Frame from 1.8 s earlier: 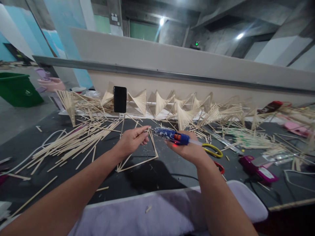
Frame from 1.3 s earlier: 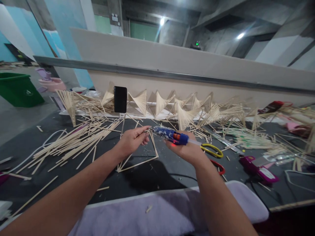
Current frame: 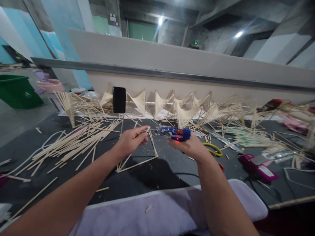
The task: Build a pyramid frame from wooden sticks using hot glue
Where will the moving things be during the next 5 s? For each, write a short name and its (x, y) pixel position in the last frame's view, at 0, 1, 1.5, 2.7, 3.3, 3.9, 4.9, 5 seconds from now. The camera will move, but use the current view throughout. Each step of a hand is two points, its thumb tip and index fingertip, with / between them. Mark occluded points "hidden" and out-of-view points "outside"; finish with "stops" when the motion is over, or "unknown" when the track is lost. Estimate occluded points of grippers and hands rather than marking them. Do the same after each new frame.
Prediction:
blue hot glue gun: (175, 133) (173, 131) (175, 132) (181, 128) (173, 128) (174, 126) stops
right hand: (168, 141)/(173, 143) (166, 139)/(170, 141) (166, 141)/(170, 142) (172, 138)/(173, 138) (170, 138)/(168, 137) (170, 136)/(169, 134) (170, 137)/(174, 138) (171, 135)/(175, 138)

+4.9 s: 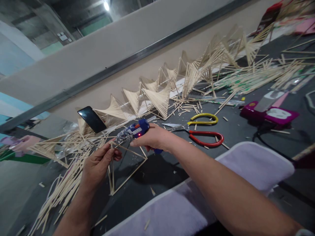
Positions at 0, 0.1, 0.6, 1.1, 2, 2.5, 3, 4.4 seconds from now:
blue hot glue gun: (134, 131) (136, 129) (131, 135) (136, 131) (137, 130) (93, 111) (71, 132) (74, 140)
wooden stick pyramid frame: (125, 166) (125, 165) (125, 166) (126, 165) (121, 164) (121, 164) (121, 164) (116, 165)
left hand: (114, 151)/(115, 141) (115, 151)/(115, 141) (115, 151)/(117, 144) (114, 151)/(117, 140) (84, 155)/(89, 156) (91, 161)/(98, 156) (108, 157)/(109, 149) (96, 164)/(94, 164)
right hand: (132, 146)/(140, 143) (132, 143)/(140, 142) (129, 150)/(134, 147) (133, 147)/(137, 145) (128, 143)/(135, 143) (89, 127)/(98, 122) (76, 146)/(80, 141) (81, 152)/(83, 146)

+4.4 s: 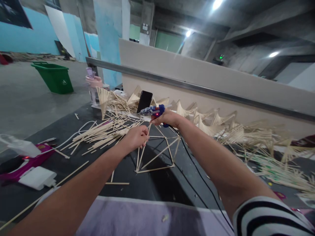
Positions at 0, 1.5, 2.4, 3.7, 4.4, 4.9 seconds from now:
blue hot glue gun: (155, 111) (154, 112) (163, 108) (167, 115) (162, 117) (161, 118)
left hand: (149, 138)/(148, 137) (152, 129)/(150, 127) (152, 128)/(152, 130) stops
right hand: (152, 123)/(153, 119) (151, 124)/(153, 121) (158, 119)/(159, 117) (157, 124)/(157, 122) (154, 126)/(156, 125) (155, 127)/(155, 125)

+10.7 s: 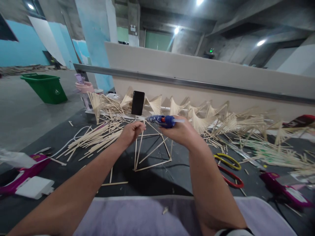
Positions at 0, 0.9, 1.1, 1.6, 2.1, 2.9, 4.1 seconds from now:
right hand: (162, 128)/(164, 129) (164, 127)/(164, 127) (162, 128)/(163, 128) (163, 128)/(163, 129) (163, 128)/(162, 129) (158, 128)/(160, 124) (156, 128)/(159, 125)

